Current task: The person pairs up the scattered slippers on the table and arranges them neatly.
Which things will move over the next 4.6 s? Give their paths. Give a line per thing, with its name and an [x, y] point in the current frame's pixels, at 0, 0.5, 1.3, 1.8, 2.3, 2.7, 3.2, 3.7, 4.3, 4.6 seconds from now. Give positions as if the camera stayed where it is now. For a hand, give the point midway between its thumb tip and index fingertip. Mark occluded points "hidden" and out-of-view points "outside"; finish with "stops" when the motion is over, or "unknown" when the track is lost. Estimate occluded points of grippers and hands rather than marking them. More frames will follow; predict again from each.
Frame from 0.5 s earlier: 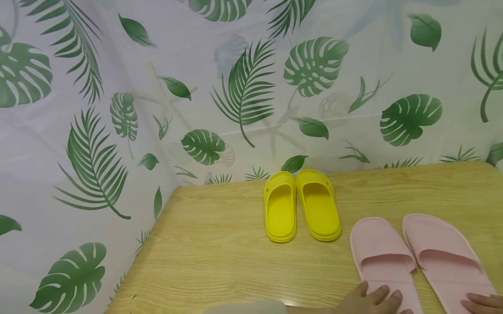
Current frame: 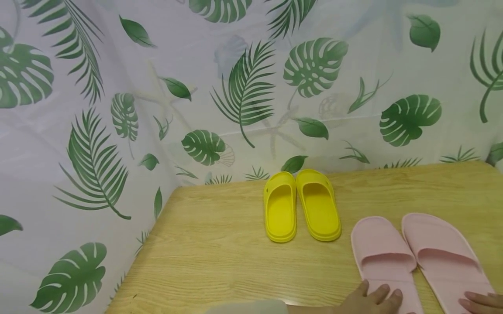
pink slipper: [387, 263] [387, 262] [387, 259] [387, 258] [387, 257] [387, 256] [386, 255] [386, 253] stops
pink slipper: [446, 260] [445, 259] [444, 256] [443, 254] [442, 253] [441, 252] [440, 251] [439, 248] stops
left hand: outside outside [403, 308] [403, 308] [404, 309] [403, 306] [406, 307] [406, 305] [407, 302] [407, 300]

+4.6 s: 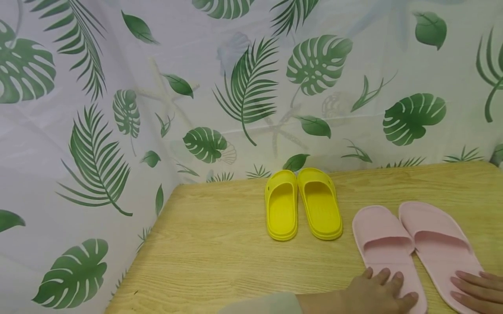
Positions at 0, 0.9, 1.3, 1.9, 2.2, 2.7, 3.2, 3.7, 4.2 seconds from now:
pink slipper: [387, 250] [387, 249] [387, 247] [386, 245] [386, 243] [385, 241] [385, 238] [384, 235] hidden
pink slipper: [441, 246] [440, 244] [438, 243] [437, 240] [435, 238] [434, 236] [432, 233] [431, 230] [430, 227]
left hand: [408, 300] [408, 296] [407, 293] [405, 287] [405, 285] [404, 280] [403, 275] [402, 271] unknown
right hand: [450, 296] [446, 292] [447, 290] [443, 285] [442, 283] [439, 278] [436, 275] [435, 270] [433, 266]

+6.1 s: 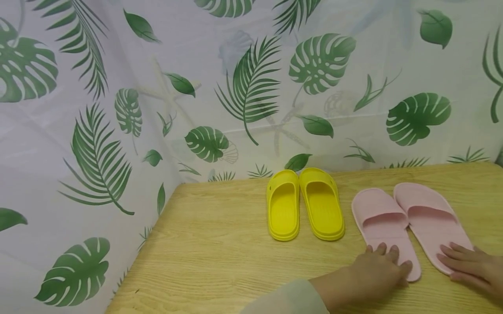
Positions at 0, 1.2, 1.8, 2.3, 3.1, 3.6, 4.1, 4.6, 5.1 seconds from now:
pink slipper: [384, 229] [382, 224] [381, 221] [381, 218] [380, 215] [379, 212] [378, 210] [377, 207] [377, 205]
pink slipper: [431, 223] [428, 219] [427, 215] [425, 213] [423, 209] [421, 206] [420, 204] [418, 201] [418, 198]
left hand: [404, 265] [402, 260] [400, 256] [400, 253] [400, 246] [399, 243] [398, 240] [397, 237] [396, 233]
right hand: [430, 258] [429, 253] [427, 248] [425, 245] [422, 239] [422, 235] [420, 231] [418, 229] [416, 225]

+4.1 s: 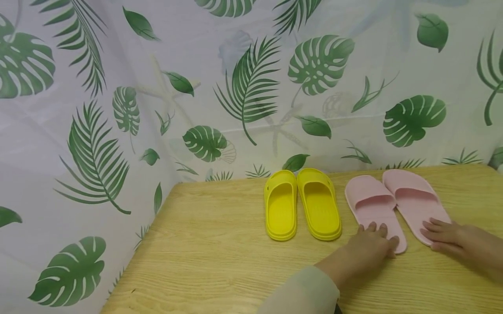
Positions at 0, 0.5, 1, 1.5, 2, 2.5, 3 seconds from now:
pink slipper: [375, 210] [374, 207] [373, 205] [373, 203] [372, 200] stops
pink slipper: [415, 204] [414, 201] [413, 199] [413, 197] stops
left hand: [393, 239] [393, 237] [392, 233] [390, 231] [388, 227] stops
right hand: [416, 231] [413, 229] [411, 225] [410, 224] stops

